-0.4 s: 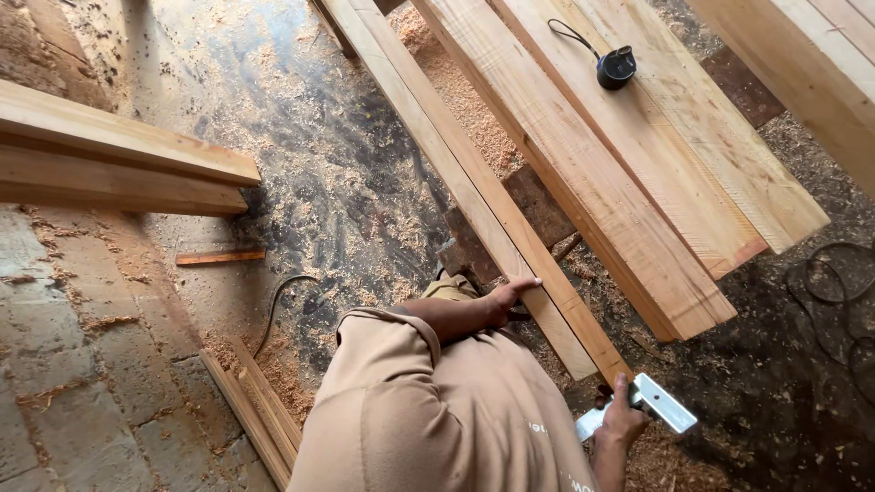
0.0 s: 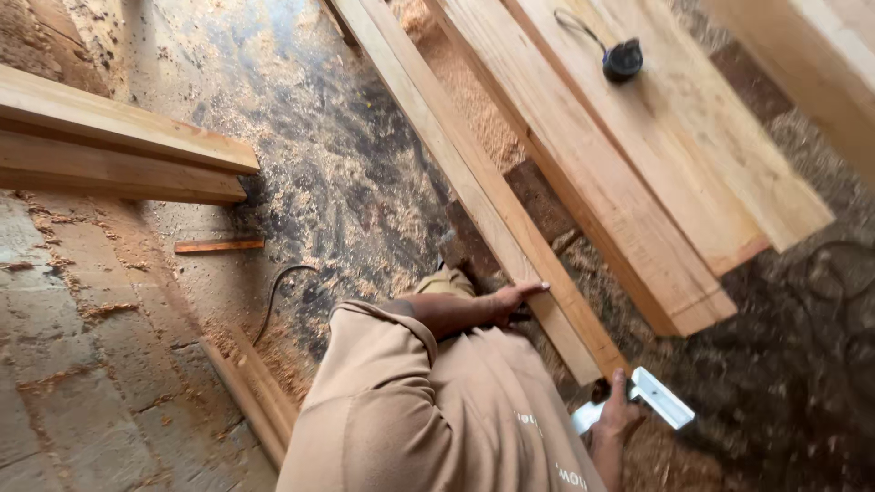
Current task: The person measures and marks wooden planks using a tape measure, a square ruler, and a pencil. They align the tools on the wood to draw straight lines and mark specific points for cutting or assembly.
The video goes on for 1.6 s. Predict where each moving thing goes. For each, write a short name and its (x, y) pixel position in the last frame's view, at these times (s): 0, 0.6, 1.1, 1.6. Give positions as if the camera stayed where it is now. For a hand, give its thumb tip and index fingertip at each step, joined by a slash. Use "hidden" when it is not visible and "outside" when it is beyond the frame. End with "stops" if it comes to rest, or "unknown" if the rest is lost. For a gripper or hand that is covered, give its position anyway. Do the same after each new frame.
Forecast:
metal try square ruler: (632, 395) (752, 405) (660, 409) (585, 357)
left hand: (544, 282)/(545, 294) (542, 285)/(518, 281) (420, 308)/(407, 300) (392, 282)/(390, 283)
right hand: (618, 365)/(621, 377) (744, 391)/(749, 393) (650, 398)/(648, 386) (577, 375)/(571, 361)

